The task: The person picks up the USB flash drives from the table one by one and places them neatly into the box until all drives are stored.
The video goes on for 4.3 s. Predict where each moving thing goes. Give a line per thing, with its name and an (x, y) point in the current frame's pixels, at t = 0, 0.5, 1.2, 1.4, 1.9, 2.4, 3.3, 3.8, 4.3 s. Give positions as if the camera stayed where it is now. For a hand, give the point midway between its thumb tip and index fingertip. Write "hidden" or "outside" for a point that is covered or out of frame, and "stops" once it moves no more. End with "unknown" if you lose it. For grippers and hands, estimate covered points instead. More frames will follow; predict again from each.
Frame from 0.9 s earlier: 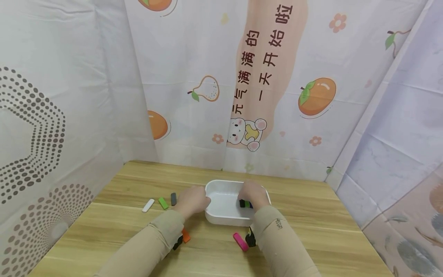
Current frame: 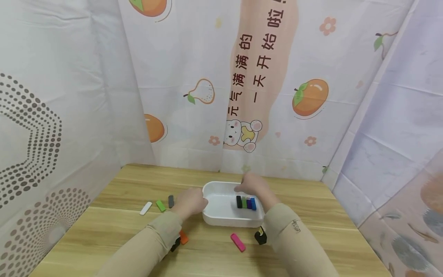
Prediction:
right hand: (237, 191) (239, 189) (245, 196) (247, 198) (254, 205) (258, 213) (253, 229) (248, 238) (245, 244)

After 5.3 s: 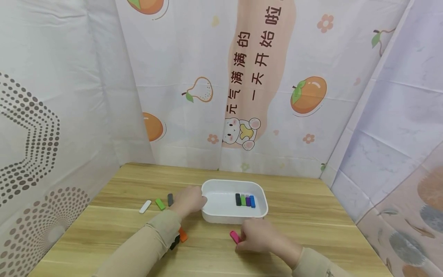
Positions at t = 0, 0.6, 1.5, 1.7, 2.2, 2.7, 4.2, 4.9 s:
pink USB flash drive: (235, 238) (235, 237) (235, 237) (234, 237) (234, 234) (235, 228) (239, 202) (237, 188)
right hand: (239, 251) (239, 249) (239, 248) (240, 247) (237, 243) (237, 237) (241, 211) (239, 196)

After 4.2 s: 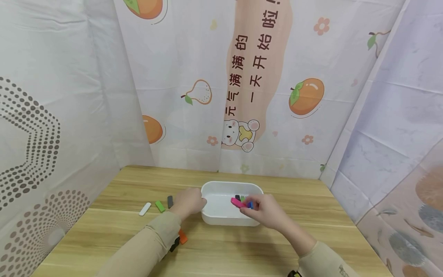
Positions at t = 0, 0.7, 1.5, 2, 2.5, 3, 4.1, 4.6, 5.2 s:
pink USB flash drive: (238, 203) (236, 189) (235, 182) (234, 184) (233, 185) (233, 188) (236, 197) (234, 200) (235, 201)
right hand: (240, 212) (238, 198) (236, 190) (236, 192) (236, 193) (235, 193) (236, 198) (236, 200) (236, 202)

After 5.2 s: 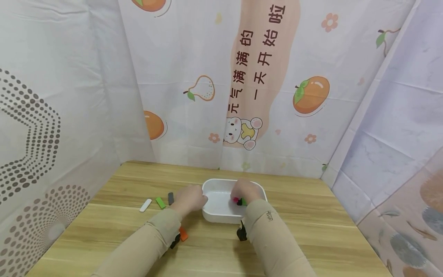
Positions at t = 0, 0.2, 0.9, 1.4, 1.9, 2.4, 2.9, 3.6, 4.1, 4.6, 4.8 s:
left hand: (200, 201) (200, 201) (199, 201) (200, 202) (200, 201) (200, 202) (200, 202) (205, 197) (203, 187) (195, 183) (190, 184)
right hand: (237, 200) (237, 201) (234, 199) (232, 191) (235, 185) (243, 180) (252, 182) (262, 187) (267, 192) (263, 203) (261, 204)

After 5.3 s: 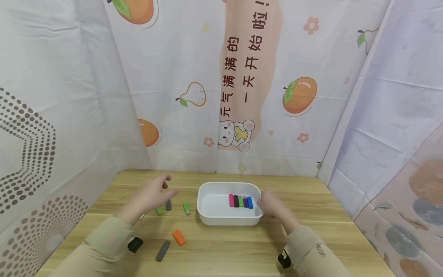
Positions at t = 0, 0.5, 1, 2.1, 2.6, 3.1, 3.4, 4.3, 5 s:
white USB flash drive: (143, 211) (143, 211) (143, 211) (143, 211) (145, 210) (146, 210) (145, 210) (145, 201) (156, 193)
left hand: (172, 186) (153, 185) (143, 191) (133, 214) (133, 218) (133, 218) (132, 218) (135, 212) (145, 200)

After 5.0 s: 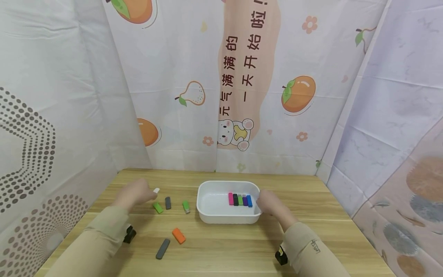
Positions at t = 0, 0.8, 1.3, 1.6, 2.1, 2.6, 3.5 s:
white USB flash drive: (156, 192) (175, 184) (188, 182) (196, 181) (207, 181) hidden hidden
left hand: (145, 199) (165, 192) (180, 189) (189, 188) (201, 187) (211, 189) (222, 189)

